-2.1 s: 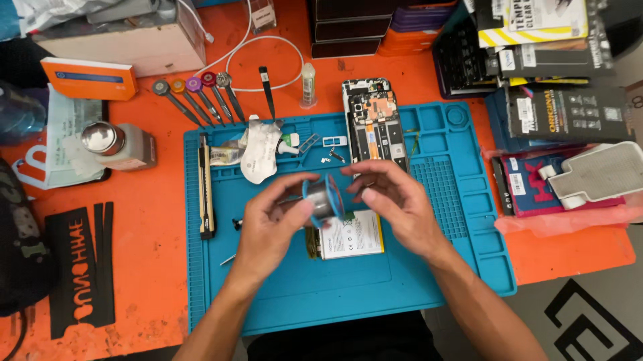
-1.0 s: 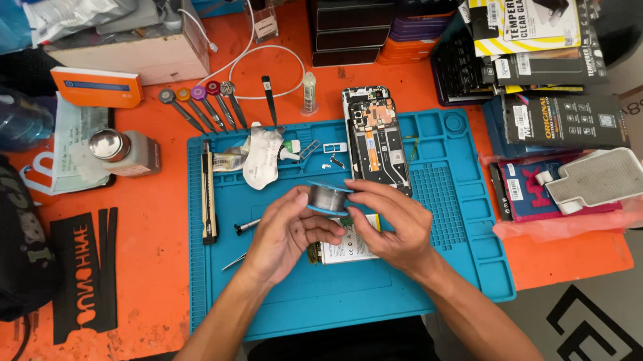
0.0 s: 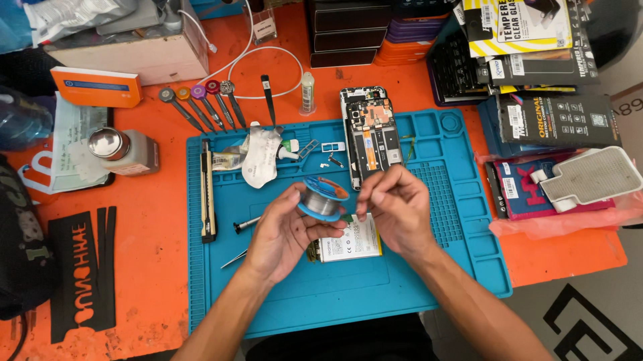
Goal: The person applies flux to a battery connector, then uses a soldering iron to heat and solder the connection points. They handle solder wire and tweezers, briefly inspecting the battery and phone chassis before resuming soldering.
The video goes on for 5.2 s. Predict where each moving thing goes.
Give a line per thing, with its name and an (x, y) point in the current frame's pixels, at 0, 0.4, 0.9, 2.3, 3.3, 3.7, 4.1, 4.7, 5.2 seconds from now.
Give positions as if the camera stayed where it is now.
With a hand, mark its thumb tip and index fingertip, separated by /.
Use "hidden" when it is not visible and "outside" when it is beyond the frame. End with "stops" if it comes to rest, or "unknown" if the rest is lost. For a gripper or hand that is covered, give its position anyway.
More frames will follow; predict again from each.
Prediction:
blue spool of solder wire: (323, 199) (324, 197) (326, 206) (241, 181) (327, 217) (352, 233) (360, 237) (347, 185) (436, 136)
thin strand of solder wire: hidden hidden hidden (344, 195) (349, 190) (355, 194) (385, 164) hidden hidden
left hand: (296, 192)/(324, 193) (299, 198)/(315, 185) (307, 205)/(319, 182) (236, 183)/(234, 149) (335, 231)/(314, 199) (350, 242)/(348, 202) (360, 249)/(360, 206) (356, 202)/(343, 156) (424, 152)/(437, 113)
right hand: (372, 193)/(377, 195) (356, 197)/(345, 177) (354, 197)/(343, 191) (373, 210)/(359, 191) (359, 184)/(356, 184) (364, 183)/(363, 188) (391, 161)/(388, 157) (362, 221)/(352, 218) (431, 187)/(430, 185)

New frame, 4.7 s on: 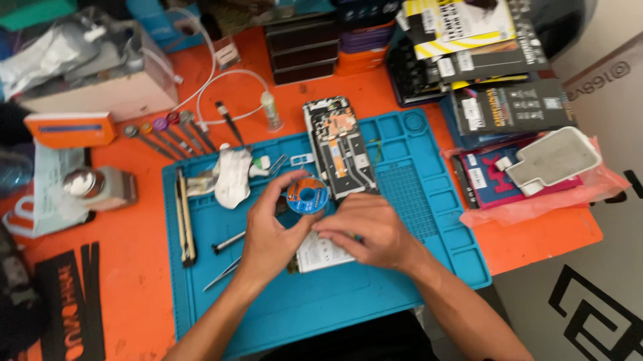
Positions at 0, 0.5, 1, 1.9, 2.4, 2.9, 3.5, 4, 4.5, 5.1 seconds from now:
blue spool of solder wire: (306, 197) (388, 141) (405, 127) (381, 138) stops
thin strand of solder wire: hidden hidden hidden hidden (298, 207) (314, 203) (292, 207) (308, 232) (310, 232) (326, 218)
left hand: (323, 211)/(304, 170) (384, 156)/(391, 119) (398, 154)/(404, 104) (286, 232)/(290, 203) (286, 242)/(294, 241) (290, 251)/(296, 254) (289, 239)/(295, 243) (299, 247)/(304, 249) (292, 247)/(299, 248) (291, 258)/(301, 262)
right hand: (320, 230)/(312, 228) (389, 189)/(389, 188) (387, 183)/(387, 185) (277, 197)/(275, 192) (308, 174)/(304, 172) (331, 160)/(328, 159) (288, 217)/(288, 214) (314, 226)/(313, 224) (321, 219)/(319, 218) (337, 199)/(336, 197)

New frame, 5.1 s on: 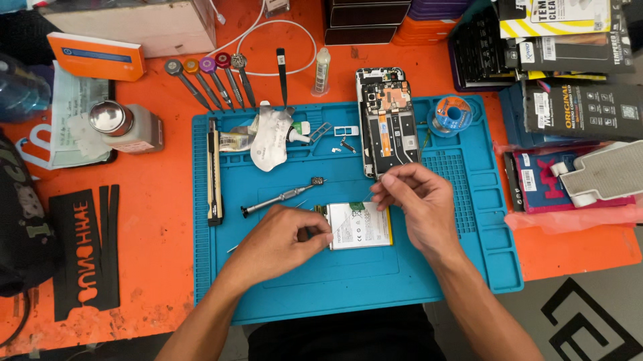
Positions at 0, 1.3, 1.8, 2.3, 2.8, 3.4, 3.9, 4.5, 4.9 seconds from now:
left hand: (327, 232)/(336, 237) (301, 217)/(302, 213) (297, 215)/(291, 211) (295, 219)/(295, 220) (302, 230)/(298, 226) (301, 224)/(300, 226) (251, 221)/(252, 217) outside outside
right hand: (384, 177)/(382, 175) (340, 216)/(333, 215) (339, 216)/(338, 219) (339, 219)/(341, 220) (340, 220)/(340, 220) (343, 223)/(343, 224) (318, 206)/(311, 199) (14, 155)/(4, 143) outside

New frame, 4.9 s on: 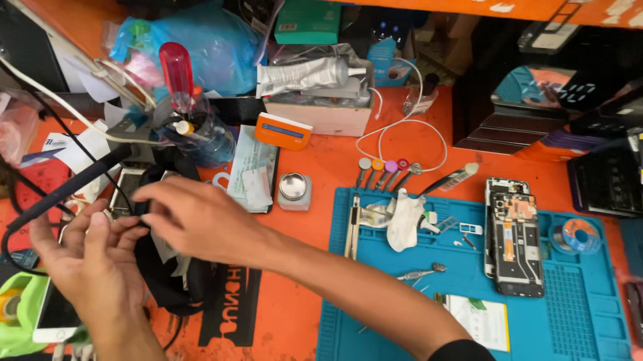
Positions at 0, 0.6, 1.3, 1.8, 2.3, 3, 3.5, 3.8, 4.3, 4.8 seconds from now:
dark grey soldering iron: (68, 188) (52, 219) (77, 208) (197, 244) (324, 348) (376, 331) (385, 345) (368, 351) (376, 346) (366, 345)
left hand: (99, 217)/(50, 209) (65, 208)/(67, 195) (60, 232)/(64, 215) (173, 283)/(148, 258) outside/(278, 344) (374, 335)/(385, 310) (395, 345)/(398, 322) (388, 346)/(389, 320) (396, 338)/(401, 316) (378, 337)/(387, 317)
right hand: (153, 217)/(134, 200) (92, 217)/(61, 187) (88, 237)/(67, 207) (192, 274)/(178, 255) outside (498, 358)/(491, 341) outside/(486, 342) outside/(485, 343) outside/(488, 327) (479, 360)/(476, 340)

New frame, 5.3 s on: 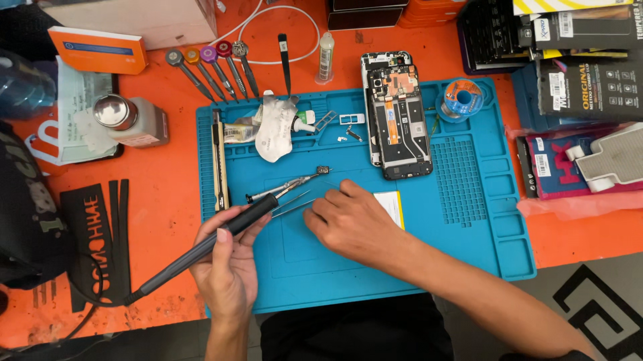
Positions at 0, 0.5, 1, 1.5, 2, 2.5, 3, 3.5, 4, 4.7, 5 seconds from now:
dark grey soldering iron: (209, 245) (211, 244) (220, 249) (223, 261) (223, 261) (223, 262) (223, 266) (244, 265) (243, 265) (218, 268) (230, 261)
flat white phone battery: (380, 211) (380, 211) (380, 211) (380, 211) (380, 211) (380, 211) (380, 211) (380, 211) (380, 211) (358, 218) (363, 215)
small white tube cap: (328, 181) (340, 151) (346, 151) stops
left hand: (225, 231)/(237, 212) (227, 230)/(239, 212) (257, 236)/(261, 224) (268, 239)/(267, 230) (269, 241)/(268, 230) (270, 241)/(270, 232) (276, 244)/(271, 227) (298, 247)/(292, 227) (295, 254)/(292, 235) (256, 251)/(256, 233) (263, 240)/(257, 211)
right hand: (320, 206)/(317, 213) (347, 151)/(353, 154) (369, 236)/(361, 208) (352, 194)/(345, 178) (386, 191)/(391, 164) (439, 198)/(446, 191) (375, 214)/(376, 202) (361, 235)/(362, 199) (362, 237)/(362, 199) (356, 243)/(330, 213) (358, 241)/(349, 200)

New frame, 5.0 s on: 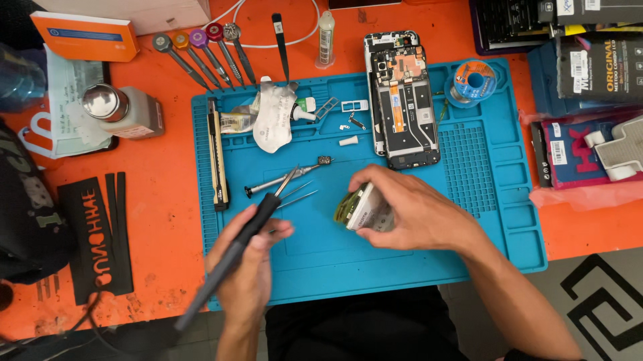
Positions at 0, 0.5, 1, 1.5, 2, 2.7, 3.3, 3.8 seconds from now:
dark grey soldering iron: (230, 258) (288, 257) (291, 255) (289, 254) (286, 256) (280, 259) (275, 261) (239, 264)
flat white phone battery: (368, 209) (372, 223) (368, 224) (363, 228) (362, 229) (363, 231) (371, 222) (363, 224)
left hand: (263, 236)/(257, 205) (337, 231)/(316, 204) (341, 229)/(320, 203) (336, 226)/(319, 204) (336, 228)/(316, 205) (335, 229)/(312, 208) (323, 227)/(306, 209) (270, 232)/(266, 213)
right hand: (363, 235)/(353, 193) (348, 236)/(364, 196) (342, 233)/(362, 204) (357, 217)/(360, 210) (356, 218)/(357, 210) (353, 219)/(354, 206) (361, 211)/(361, 171) (351, 227)/(333, 198)

